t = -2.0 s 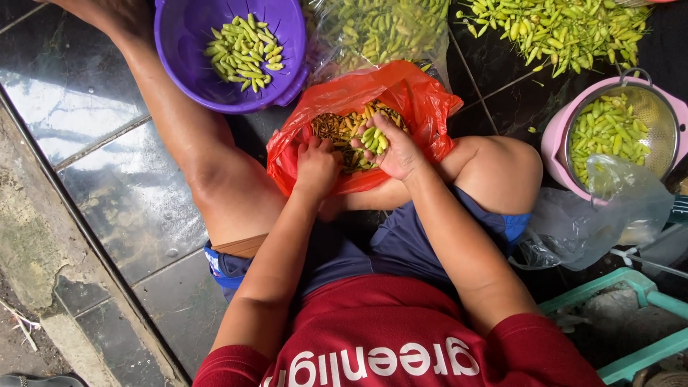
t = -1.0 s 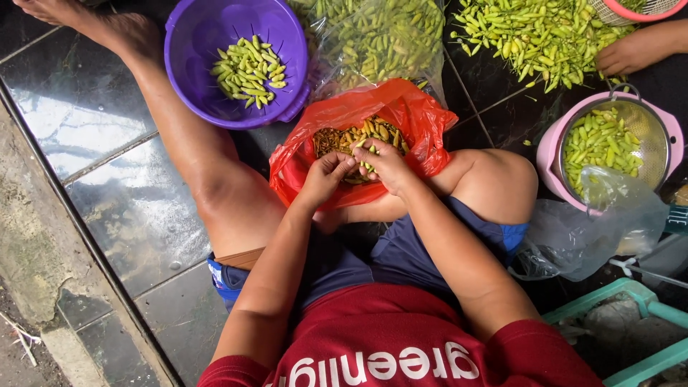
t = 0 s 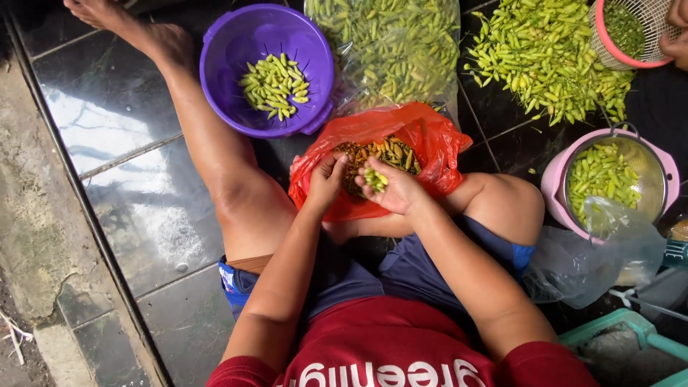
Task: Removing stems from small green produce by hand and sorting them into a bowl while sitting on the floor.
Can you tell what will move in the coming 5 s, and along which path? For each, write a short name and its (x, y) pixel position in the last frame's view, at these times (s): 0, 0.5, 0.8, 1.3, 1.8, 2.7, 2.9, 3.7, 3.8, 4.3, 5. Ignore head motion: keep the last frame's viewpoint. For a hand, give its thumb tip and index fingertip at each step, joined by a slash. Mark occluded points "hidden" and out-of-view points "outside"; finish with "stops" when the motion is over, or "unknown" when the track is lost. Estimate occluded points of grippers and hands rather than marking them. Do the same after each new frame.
left hand: (344, 159)/(350, 159) (345, 165)/(345, 165) (343, 168)/(338, 160) (356, 180)/(352, 173) (356, 182)/(350, 178) (355, 178)/(351, 174) (348, 172)/(349, 170) (348, 171)/(346, 169) (347, 172)/(347, 174) (341, 172)/(344, 175) (351, 185)/(350, 181)
right hand: (370, 156)/(367, 165) (315, 119)/(308, 103) (387, 168)/(383, 161) (377, 163)/(364, 154) (381, 167)/(376, 159) (427, 246)/(430, 244) (371, 171)/(367, 157) (354, 179)/(353, 170) (354, 180)/(352, 173) (347, 178)/(348, 171) (365, 170)/(360, 163)

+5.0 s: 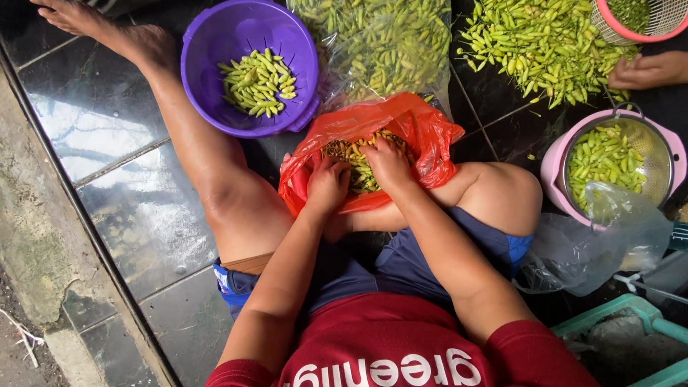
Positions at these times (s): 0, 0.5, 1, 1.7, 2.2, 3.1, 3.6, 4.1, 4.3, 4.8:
handful of small green chilies: (360, 159) (367, 155) (367, 157) (366, 160) (366, 166) (367, 167) (367, 168) (363, 169) (373, 162) (372, 167)
left hand: (351, 173)/(349, 168) (350, 158)/(357, 163) (361, 190)/(355, 184) (354, 164)/(358, 171) (354, 166)/(360, 178) (360, 175)/(357, 171) (357, 167)/(355, 166) (341, 159)/(345, 167) (328, 152)/(331, 161) (347, 171)/(343, 165)
right hand: (365, 157)/(359, 150) (365, 149)/(362, 145) (381, 150)/(380, 147) (362, 163)/(361, 160) (363, 150)/(362, 158) (376, 194)/(374, 195) (363, 163)/(362, 158) (359, 158)/(358, 157) (371, 145)/(369, 146) (367, 152)/(369, 152)

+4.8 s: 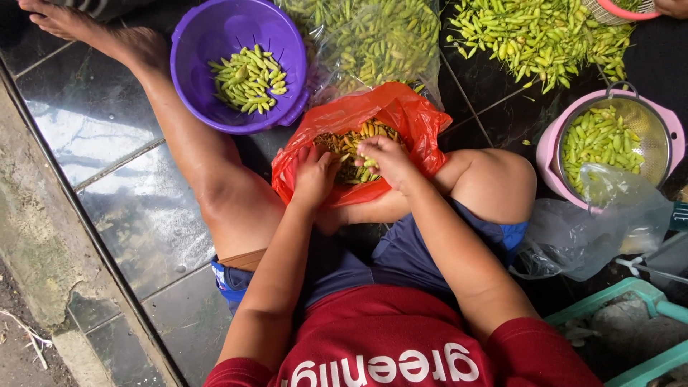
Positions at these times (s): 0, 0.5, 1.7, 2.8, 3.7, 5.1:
left hand: (341, 165)/(337, 160) (344, 166)/(343, 172) (348, 160)/(346, 161) (336, 170)/(331, 166) (343, 161)/(341, 158) (350, 158)/(347, 158)
right hand: (359, 145)/(362, 144) (349, 151)/(348, 153) (354, 143)/(355, 145) (365, 135)/(364, 133) (368, 132)/(368, 138) (352, 161)/(352, 156)

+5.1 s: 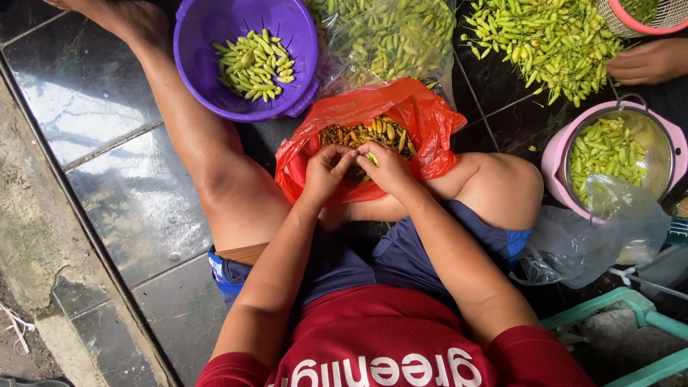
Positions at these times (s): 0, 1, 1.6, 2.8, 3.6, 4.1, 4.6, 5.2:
handful of small green chilies: (371, 158) (400, 153) hidden (370, 151) (389, 156) (369, 155) (373, 158) (373, 164)
left hand: (357, 156)/(354, 155) (384, 170)/(387, 166) (365, 148)/(361, 136) (344, 148)/(345, 154) (342, 170)/(341, 162) (346, 151)/(350, 147) (352, 153)/(356, 162) (351, 157)/(356, 165)
right hand: (359, 159)/(359, 153) (391, 142)/(386, 133) (399, 161)/(393, 160) (358, 151)/(357, 145) (385, 129)/(387, 129) (356, 159)/(357, 152) (366, 140)/(365, 144) (367, 144)/(359, 146)

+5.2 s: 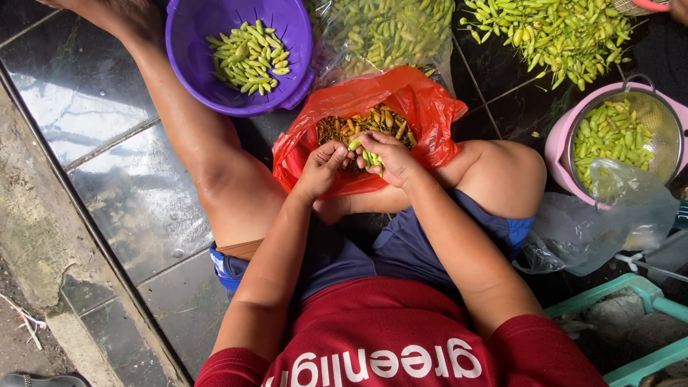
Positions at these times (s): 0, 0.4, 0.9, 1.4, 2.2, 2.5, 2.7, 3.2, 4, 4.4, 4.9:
handful of small green chilies: (369, 155) (385, 139) (380, 146) (377, 142) (381, 150) (373, 150) (377, 139) (376, 145) (389, 142) (389, 144) (287, 110)
left hand: (346, 148)/(352, 155) (350, 154)/(347, 154) (354, 148)/(343, 140) (357, 147)/(351, 139) (361, 158)/(354, 153) (360, 154)/(357, 153) (344, 140)/(349, 136) (353, 145)/(354, 155) (345, 146)/(348, 142) (353, 152)/(346, 145) (354, 147)/(353, 129)
right hand: (362, 134)/(354, 136) (387, 114)/(380, 119) (370, 124)/(372, 127) (361, 136)/(364, 130) (375, 132)/(372, 129) (366, 151)/(358, 143) (361, 144)/(359, 137) (357, 150)/(356, 142) (387, 123)/(385, 121) (386, 114)/(383, 128) (285, 60)/(280, 81)

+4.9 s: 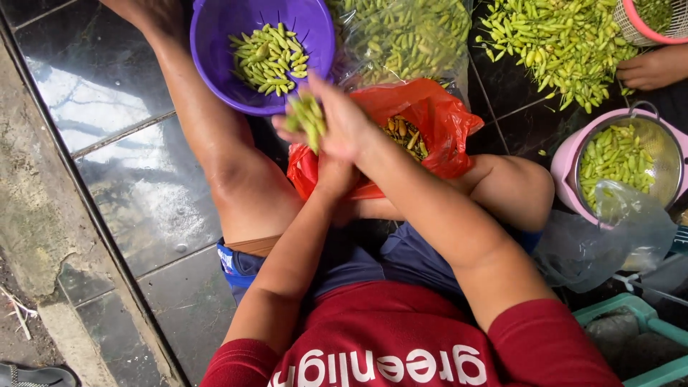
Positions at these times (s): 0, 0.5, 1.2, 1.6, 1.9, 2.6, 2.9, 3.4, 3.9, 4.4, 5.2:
few small green chilies: hidden (362, 147) (365, 154) (384, 141) (391, 167) (429, 319) (428, 150) (390, 165) (369, 158) (393, 158) (385, 163)
left hand: (363, 158)/(363, 142) (356, 142)/(353, 144) (355, 147)/(357, 155) (353, 161)/(352, 158) (354, 161)/(353, 153) (356, 170)/(351, 166) (369, 170)/(359, 166) (364, 163)/(361, 160) (356, 150)/(357, 155) (351, 160)/(352, 157) (356, 157)/(356, 156)
right hand: (311, 70)/(302, 89) (361, 153)/(366, 143) (370, 153)/(369, 147) (394, 137)/(393, 136) (432, 202)/(437, 189) (420, 180)/(456, 103) (402, 141)/(407, 98) (371, 174)/(375, 162) (370, 160)/(369, 153) (393, 139)/(390, 136) (372, 162)/(372, 157)

